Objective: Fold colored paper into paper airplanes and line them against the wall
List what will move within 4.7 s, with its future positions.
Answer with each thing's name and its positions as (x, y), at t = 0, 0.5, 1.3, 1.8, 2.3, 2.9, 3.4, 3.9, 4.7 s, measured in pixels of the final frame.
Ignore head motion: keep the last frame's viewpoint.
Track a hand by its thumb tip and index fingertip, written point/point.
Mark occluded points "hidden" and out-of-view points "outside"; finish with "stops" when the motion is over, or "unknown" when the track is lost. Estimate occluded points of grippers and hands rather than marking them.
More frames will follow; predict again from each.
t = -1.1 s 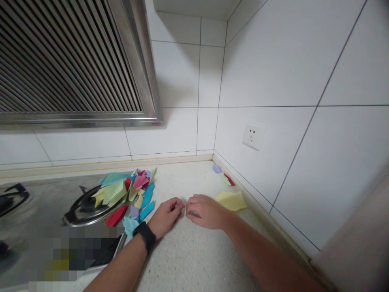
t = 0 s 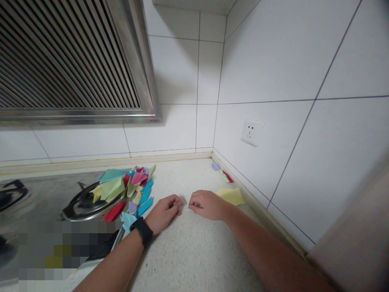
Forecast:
small blue folded paper: (145, 207) (145, 207) (149, 202) (162, 203) (177, 203) (178, 198) (181, 200) (183, 201) (184, 202)
left hand: (181, 204)/(183, 208) (181, 208)/(184, 211) (150, 204)/(153, 196) unknown
right hand: (191, 208)/(191, 209) (191, 207)/(191, 210) (192, 206)/(191, 208) (192, 206)/(191, 209) (187, 207)/(184, 203) (185, 205)/(183, 199) stops

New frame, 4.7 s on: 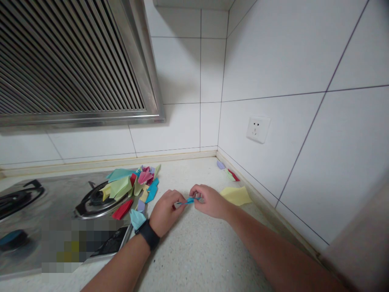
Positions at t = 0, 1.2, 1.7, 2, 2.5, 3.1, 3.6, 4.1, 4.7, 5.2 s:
small blue folded paper: (190, 200) (187, 199) (188, 200) (187, 198) (187, 199) (188, 197) (189, 196) (189, 195) (189, 195) (188, 192)
left hand: (185, 205)/(187, 206) (182, 201)/(180, 204) (183, 202)/(180, 205) (182, 201)/(183, 200) (181, 202)/(186, 201) (180, 201)/(185, 198) (181, 200)/(187, 196) (180, 200)/(186, 195) (179, 200)/(186, 195) (178, 196)/(182, 191)
right hand: (197, 202)/(191, 197) (193, 199)/(193, 199) (193, 200)/(193, 200) (194, 199)/(193, 198) (192, 200)/(192, 200) (194, 198)/(194, 198) (195, 197)/(195, 195) (198, 195)/(197, 193) (200, 195)/(198, 193) (201, 192)/(197, 190)

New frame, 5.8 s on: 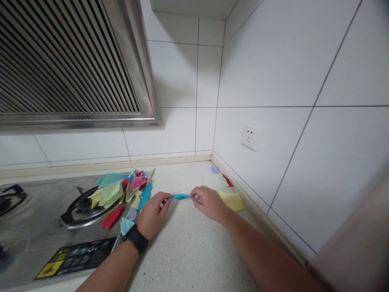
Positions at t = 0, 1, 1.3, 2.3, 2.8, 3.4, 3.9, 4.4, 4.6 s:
small blue folded paper: (181, 197) (181, 195) (185, 188) (220, 180) stops
left hand: (170, 200)/(173, 198) (168, 199)/(172, 189) (170, 201)/(174, 195) (175, 208)/(180, 208) stops
right hand: (195, 199)/(191, 197) (195, 200)/(190, 200) (196, 199)/(191, 195) (216, 189)/(224, 190) stops

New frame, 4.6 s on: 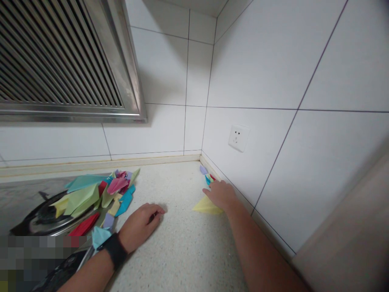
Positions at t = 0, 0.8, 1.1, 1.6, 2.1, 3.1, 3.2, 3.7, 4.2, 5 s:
left hand: (161, 215)/(165, 215) (161, 215)/(165, 217) (161, 216)/(165, 217) (161, 217)/(165, 217) (161, 217)/(165, 217) (162, 218)/(165, 218) (162, 217)/(165, 218) (162, 219)/(166, 221) (162, 219)/(166, 221) (158, 222)/(160, 224)
right hand: (204, 189)/(212, 191) (205, 182)/(210, 184) (188, 200)/(189, 201) (197, 204)/(196, 200) (209, 198)/(209, 196) (216, 206)/(211, 205) (216, 206)/(211, 204) (186, 216)/(184, 216) (178, 223)/(177, 222) (178, 225)/(175, 225)

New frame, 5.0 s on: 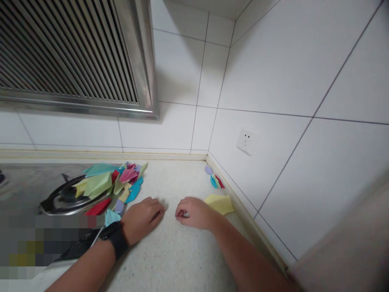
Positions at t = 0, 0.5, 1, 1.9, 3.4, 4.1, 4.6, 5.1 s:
pink paper airplane: (128, 175) (128, 175) (137, 177) (153, 179) (169, 196) (172, 188) stops
left hand: (163, 216)/(164, 218) (149, 211)/(153, 209) unknown
right hand: (180, 221)/(178, 221) (176, 216)/(173, 216) (178, 213)/(176, 214) (182, 207)/(178, 207) (173, 206)/(175, 208) (178, 199)/(178, 200) stops

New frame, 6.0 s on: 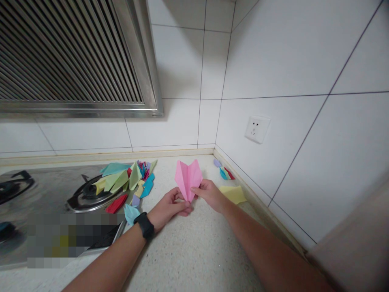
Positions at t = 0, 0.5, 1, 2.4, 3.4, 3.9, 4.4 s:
left hand: (190, 203)/(190, 196) (189, 202)/(189, 196) (184, 196)/(181, 196) (178, 196)/(176, 197) (174, 187)/(175, 185) stops
right hand: (191, 189)/(190, 190) (192, 189)/(192, 191) (195, 185)/(195, 186) (210, 172)/(207, 170) (202, 181)/(198, 179) stops

